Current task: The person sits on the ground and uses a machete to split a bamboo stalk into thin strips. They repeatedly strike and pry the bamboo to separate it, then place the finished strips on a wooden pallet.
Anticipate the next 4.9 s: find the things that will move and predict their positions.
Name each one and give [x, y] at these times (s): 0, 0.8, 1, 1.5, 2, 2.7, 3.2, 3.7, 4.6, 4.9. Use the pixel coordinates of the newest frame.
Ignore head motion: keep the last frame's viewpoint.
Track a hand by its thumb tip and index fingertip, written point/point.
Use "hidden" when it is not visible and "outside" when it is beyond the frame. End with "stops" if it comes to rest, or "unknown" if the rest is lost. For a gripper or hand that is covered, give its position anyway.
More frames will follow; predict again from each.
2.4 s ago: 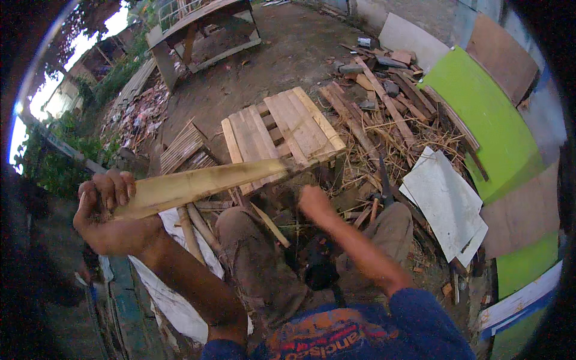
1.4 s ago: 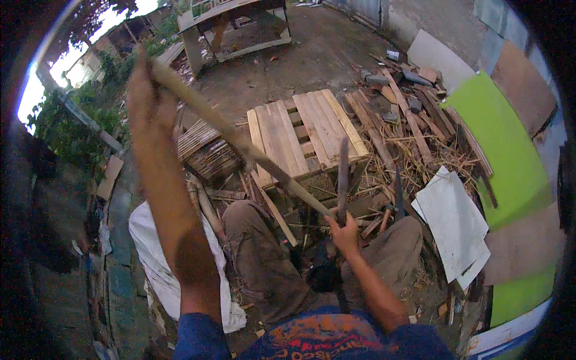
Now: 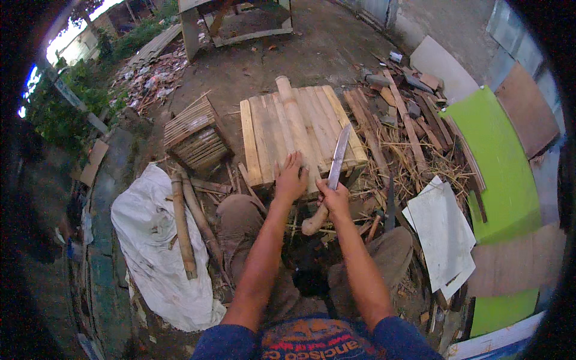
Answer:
wide split bamboo slat: [297, 130] [298, 134] [292, 134] [326, 160] [210, 170] [236, 115] [283, 74] [308, 79] [325, 75] [328, 77]
machete with wooden handle: [337, 166] [335, 168] [330, 164] [409, 141] [412, 188] [362, 198] [370, 155] outside outside outside
left hand: [307, 170]/[296, 153] [295, 169]/[297, 154] [289, 166]/[290, 151] [357, 190]/[371, 145] [137, 104]/[149, 94] [112, 64]/[164, 50] [246, 1]/outside [286, 18]/outside [308, 25]/outside [315, 32]/outside
right hand: [317, 181]/[320, 183] [315, 179]/[317, 185] [314, 179]/[318, 183] [391, 168]/[389, 172] [401, 204]/[390, 208] [355, 222]/[347, 225] [359, 195]/[356, 196] [390, 17]/outside outside/[391, 21] outside/[402, 24]

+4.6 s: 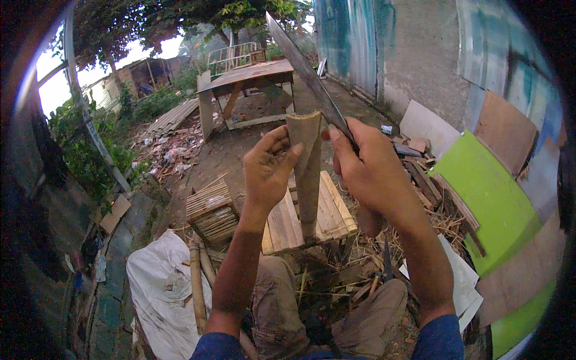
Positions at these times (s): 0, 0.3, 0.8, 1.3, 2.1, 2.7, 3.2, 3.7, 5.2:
wide split bamboo slat: [308, 175] [309, 177] [300, 179] [308, 182] [309, 186] [311, 182] [316, 180] [315, 175] [308, 150]
machete with wooden handle: [320, 92] [320, 90] [340, 87] [318, 89] [306, 102] [311, 94] [314, 94] [318, 96] [321, 148]
left hand: [298, 148]/[292, 127] [301, 153]/[295, 130] [282, 150]/[281, 125] [288, 144]/[296, 133] [298, 149]/[295, 138] [301, 146]/[299, 139] [209, 28]/[222, 6] [326, 35]/[335, 9] [280, 113]/[273, 123]
right hand: [333, 132]/[337, 142] [335, 132]/[342, 142] [348, 134]/[341, 138] [334, 140]/[334, 130] [324, 152]/[323, 130] [328, 146]/[328, 133] [333, 148]/[339, 157] [336, 132]/[342, 137] [329, 167]/[347, 169]

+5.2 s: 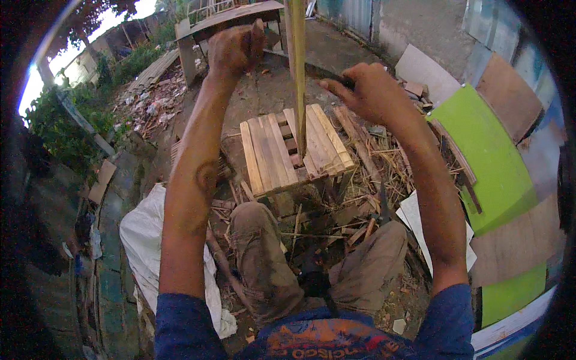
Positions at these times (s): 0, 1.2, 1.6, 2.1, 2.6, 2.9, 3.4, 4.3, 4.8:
wide split bamboo slat: [298, 72] [253, 91] [255, 96] [238, 114] [228, 144] [230, 158] [236, 179] [238, 189] [244, 189]
machete with wooden handle: [313, 69] [300, 153] [303, 162] [311, 175] [308, 187] [250, 177] [263, 167] [242, 177] [313, 182]
left hand: [262, 34]/[254, 47] [260, 89]/[267, 88] [263, 101]/[269, 101] [246, 119]/[252, 115] [140, 106]/[162, 88] [119, 138]/[159, 125] [140, 171]/[178, 158] [132, 206]/[167, 192] [145, 206]/[177, 191]
right hand: [324, 89]/[345, 94] [306, 163]/[314, 168] [308, 170]/[312, 177] [315, 200]/[319, 211] [310, 206]/[313, 209] [271, 203]/[271, 196] [288, 212]/[289, 197] [292, 210]/[296, 203] [320, 205]/[323, 206]

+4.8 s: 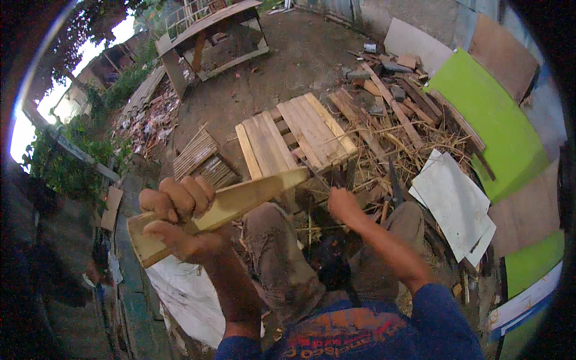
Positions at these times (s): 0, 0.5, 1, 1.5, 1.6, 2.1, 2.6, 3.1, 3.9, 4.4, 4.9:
wide split bamboo slat: [232, 202] [240, 203] [208, 176] [225, 160] [227, 158] [224, 159] [224, 162] [252, 186] [341, 202] [240, 137] [242, 116]
machete with wooden handle: [317, 175] [314, 183] [331, 194] [264, 169] [273, 166] [294, 173] [307, 174] [357, 173] [368, 116] [374, 148] [340, 165]
left hand: [136, 237]/[167, 214] [141, 228]/[180, 219] [80, 206]/[111, 186] [115, 153]/[148, 152] [119, 145]/[149, 147] [121, 140]/[149, 147] [125, 147]/[149, 155] [137, 246]/[147, 233] [324, 184]/[317, 172] [160, 103]/[167, 92] [148, 56]/[184, 56]
right hand: [327, 198]/[331, 198] [321, 205]/[324, 209] [336, 220]/[341, 215] [287, 204]/[285, 178] [292, 202]/[289, 177] [296, 202]/[297, 183] [310, 202]/[313, 195] [342, 180]/[333, 186] [345, 184]/[352, 173] [369, 178]/[358, 174] [340, 198]/[338, 195]

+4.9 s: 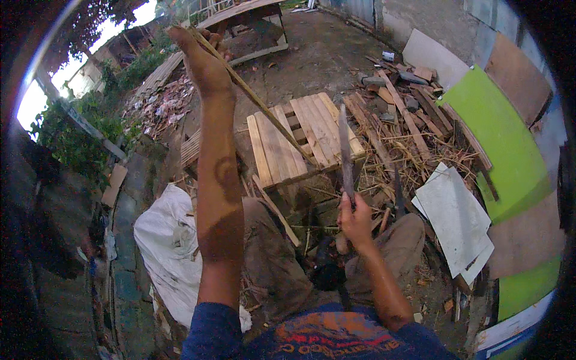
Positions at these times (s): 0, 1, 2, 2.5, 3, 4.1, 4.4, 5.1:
wide split bamboo slat: [256, 101] [245, 113] [239, 142] [243, 143] [253, 128] [225, 151] [222, 152] [250, 137]
machete with wooden handle: [347, 164] [274, 143] [258, 166] [295, 161] [304, 184] [319, 192] [315, 189] [372, 167]
left hand: [173, 32]/[207, 37] [146, 60]/[187, 64] [105, 130]/[163, 108] [99, 129]/[163, 101] [130, 86]/[180, 79] [106, 138]/[138, 110] [137, 114]/[145, 109] [126, 88]/[141, 87]
right hand: [344, 196]/[341, 194] [289, 176]/[290, 169] [295, 199]/[299, 192] [308, 198]/[310, 194] [315, 194]/[318, 196] [321, 212]/[322, 216] [320, 212]/[322, 216] [350, 186]/[351, 185]

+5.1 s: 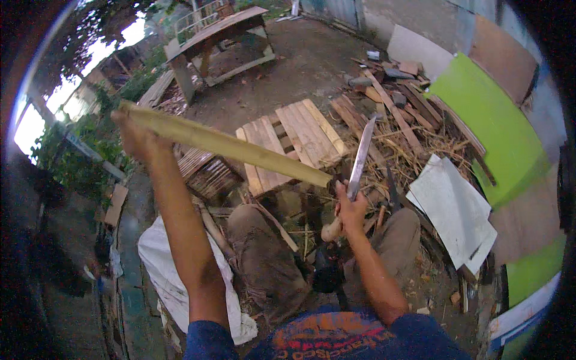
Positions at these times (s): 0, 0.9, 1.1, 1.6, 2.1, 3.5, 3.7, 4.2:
wide split bamboo slat: [234, 148] [302, 157] [295, 138] [244, 97] [255, 92] [240, 93] [263, 79] [247, 86]
machete with wooden handle: [358, 166] [393, 153] [380, 133] [365, 149] [317, 64] [235, 2] outside outside
left hand: [119, 112]/[133, 110] [325, 175]/[334, 159] [293, 145]/[296, 133] [228, 74]/[222, 69] [240, 72]/[233, 62] unknown
right hand: [338, 187]/[340, 186] [369, 166]/[368, 174] [371, 161]/[360, 167] [360, 183]/[363, 180] [324, 107]/[324, 100] [289, 24]/[298, 18] [290, 21]/[297, 15] [282, 21]/[289, 13]

